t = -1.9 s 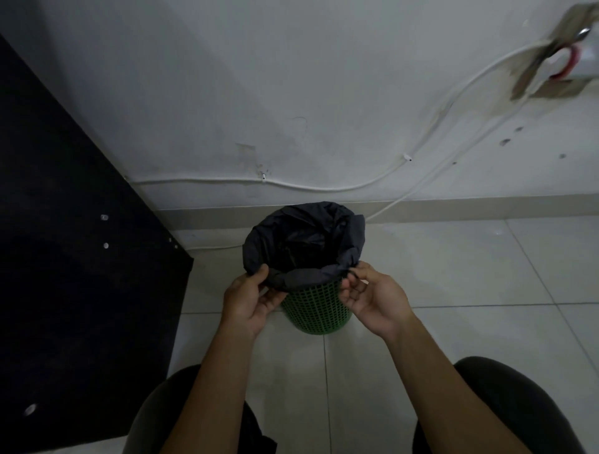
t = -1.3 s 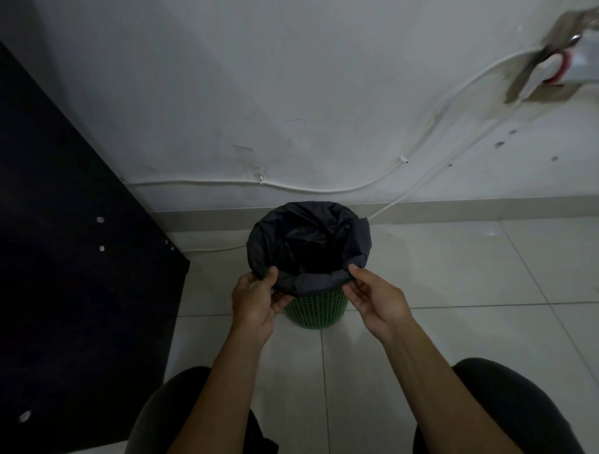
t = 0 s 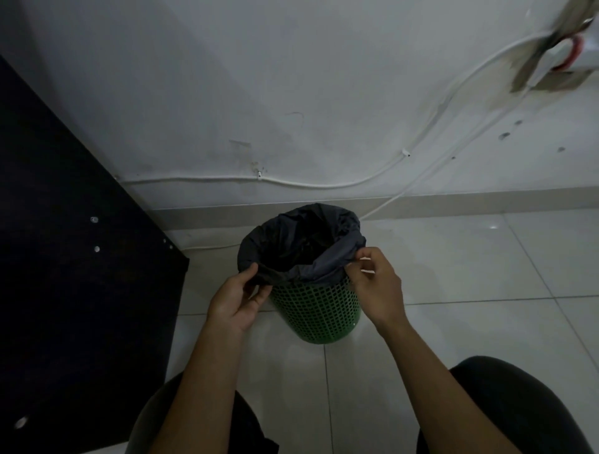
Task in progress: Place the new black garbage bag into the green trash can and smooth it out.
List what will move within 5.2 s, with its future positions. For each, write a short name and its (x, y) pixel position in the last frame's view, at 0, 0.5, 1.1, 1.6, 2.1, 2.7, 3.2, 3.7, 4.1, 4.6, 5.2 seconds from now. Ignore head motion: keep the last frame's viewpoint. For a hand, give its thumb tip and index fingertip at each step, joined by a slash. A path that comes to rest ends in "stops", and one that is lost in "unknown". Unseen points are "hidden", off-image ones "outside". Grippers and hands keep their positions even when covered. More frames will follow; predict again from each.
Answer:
green mesh trash can: (313, 293) (320, 299) (324, 301) (318, 277) (318, 273) (317, 268) (307, 266) (320, 289) (322, 290) (320, 286) (314, 274)
black garbage bag: (301, 245) (307, 248) (315, 251) (319, 245) (316, 240) (314, 237) (297, 242) (303, 242) (304, 242) (307, 243) (311, 236)
left hand: (261, 266)/(263, 265) (264, 268)/(268, 267) (270, 270)/(275, 270) (267, 255)/(271, 254) (296, 270)/(296, 274) (290, 264)/(295, 266) (298, 274)/(297, 276) (277, 270)/(278, 264) (277, 271)/(278, 266) (286, 274)/(287, 269) (268, 258)/(275, 259)
right hand: (350, 263)/(351, 256) (363, 261)/(357, 258) (362, 261)/(364, 260) (358, 261)/(358, 266) (335, 270)/(337, 276) (331, 272)/(335, 268) (305, 283)/(305, 284) (334, 271)/(345, 253) (347, 262)/(353, 257) (351, 262)/(352, 261) (346, 259)/(348, 262)

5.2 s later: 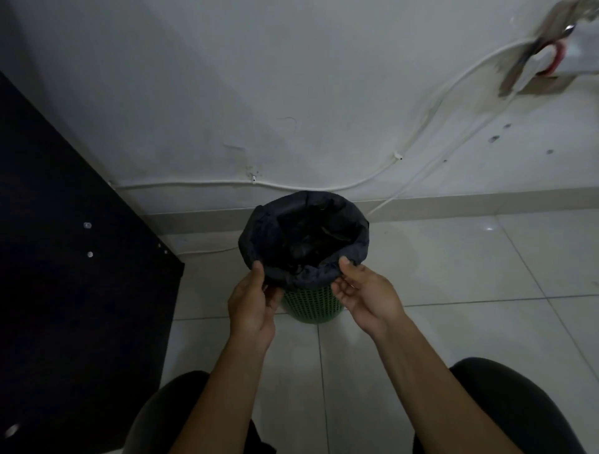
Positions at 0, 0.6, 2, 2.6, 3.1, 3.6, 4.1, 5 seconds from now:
green mesh trash can: (308, 277) (315, 295) (315, 273) (306, 284) (318, 283) (312, 275) (316, 268) (311, 239)
black garbage bag: (304, 240) (302, 247) (314, 241) (291, 241) (299, 241) (311, 249) (315, 249) (310, 225)
left hand: (261, 262)/(269, 263) (271, 274)/(275, 270) (271, 267)/(268, 264) (273, 274)/(275, 274) (269, 275)/(273, 273) (289, 282)/(280, 277) (267, 266)/(258, 257) (304, 273)/(262, 217)
right hand: (338, 262)/(341, 265) (334, 275)/(355, 257) (351, 271)/(354, 270) (322, 282)/(327, 276) (346, 261)/(347, 258) (353, 269)/(355, 266) (368, 256)/(373, 241) (323, 254)/(357, 201)

